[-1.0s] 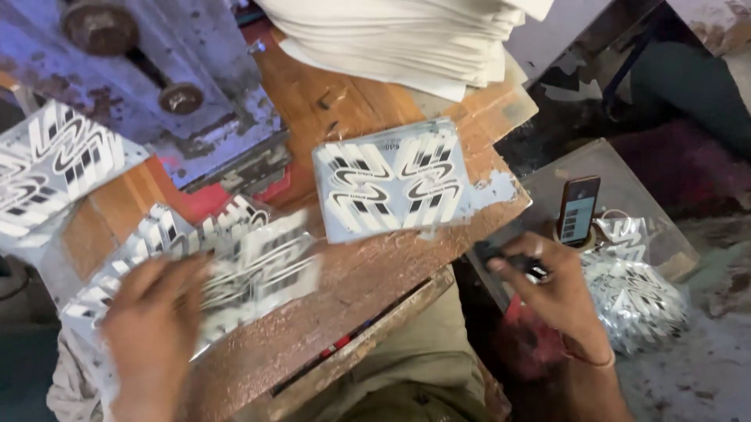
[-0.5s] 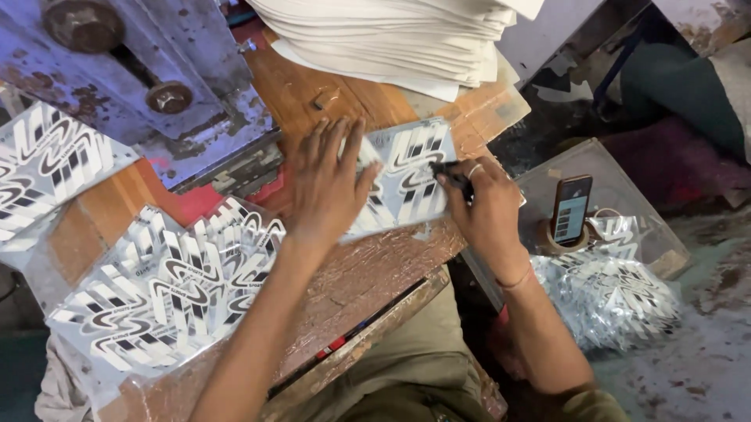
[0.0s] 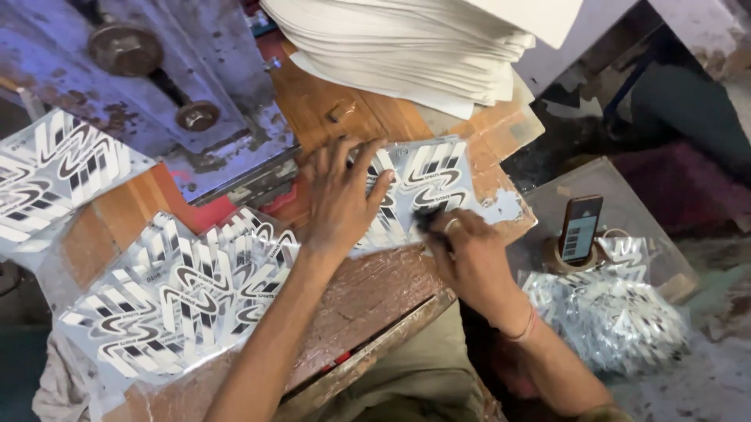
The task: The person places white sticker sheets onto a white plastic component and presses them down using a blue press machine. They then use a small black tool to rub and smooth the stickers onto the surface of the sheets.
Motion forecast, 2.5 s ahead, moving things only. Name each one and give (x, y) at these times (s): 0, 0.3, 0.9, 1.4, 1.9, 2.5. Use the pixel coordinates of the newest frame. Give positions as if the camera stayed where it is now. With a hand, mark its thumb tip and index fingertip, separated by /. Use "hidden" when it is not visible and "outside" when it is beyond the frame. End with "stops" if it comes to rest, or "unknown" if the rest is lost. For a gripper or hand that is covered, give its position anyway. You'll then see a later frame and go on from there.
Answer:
small black tool: (432, 223) (416, 157) (356, 335) (256, 269) (312, 299) (440, 298)
black-and-white sticker sheet: (158, 316) (158, 316) (165, 322) (149, 326) (107, 383) (129, 383)
black-and-white sticker sheet: (256, 287) (256, 287) (256, 287) (256, 287) (203, 281) (202, 282)
left hand: (390, 175)/(379, 142) (390, 175)/(380, 143) (142, 311)/(142, 283) (226, 364)/(175, 248) (214, 335)/(110, 275) (226, 341)/(153, 276)
right hand: (434, 229)/(436, 220) (408, 172)/(418, 168) (355, 345)/(356, 333) (247, 271)/(260, 261) (309, 306)/(312, 293) (442, 298)/(441, 288)

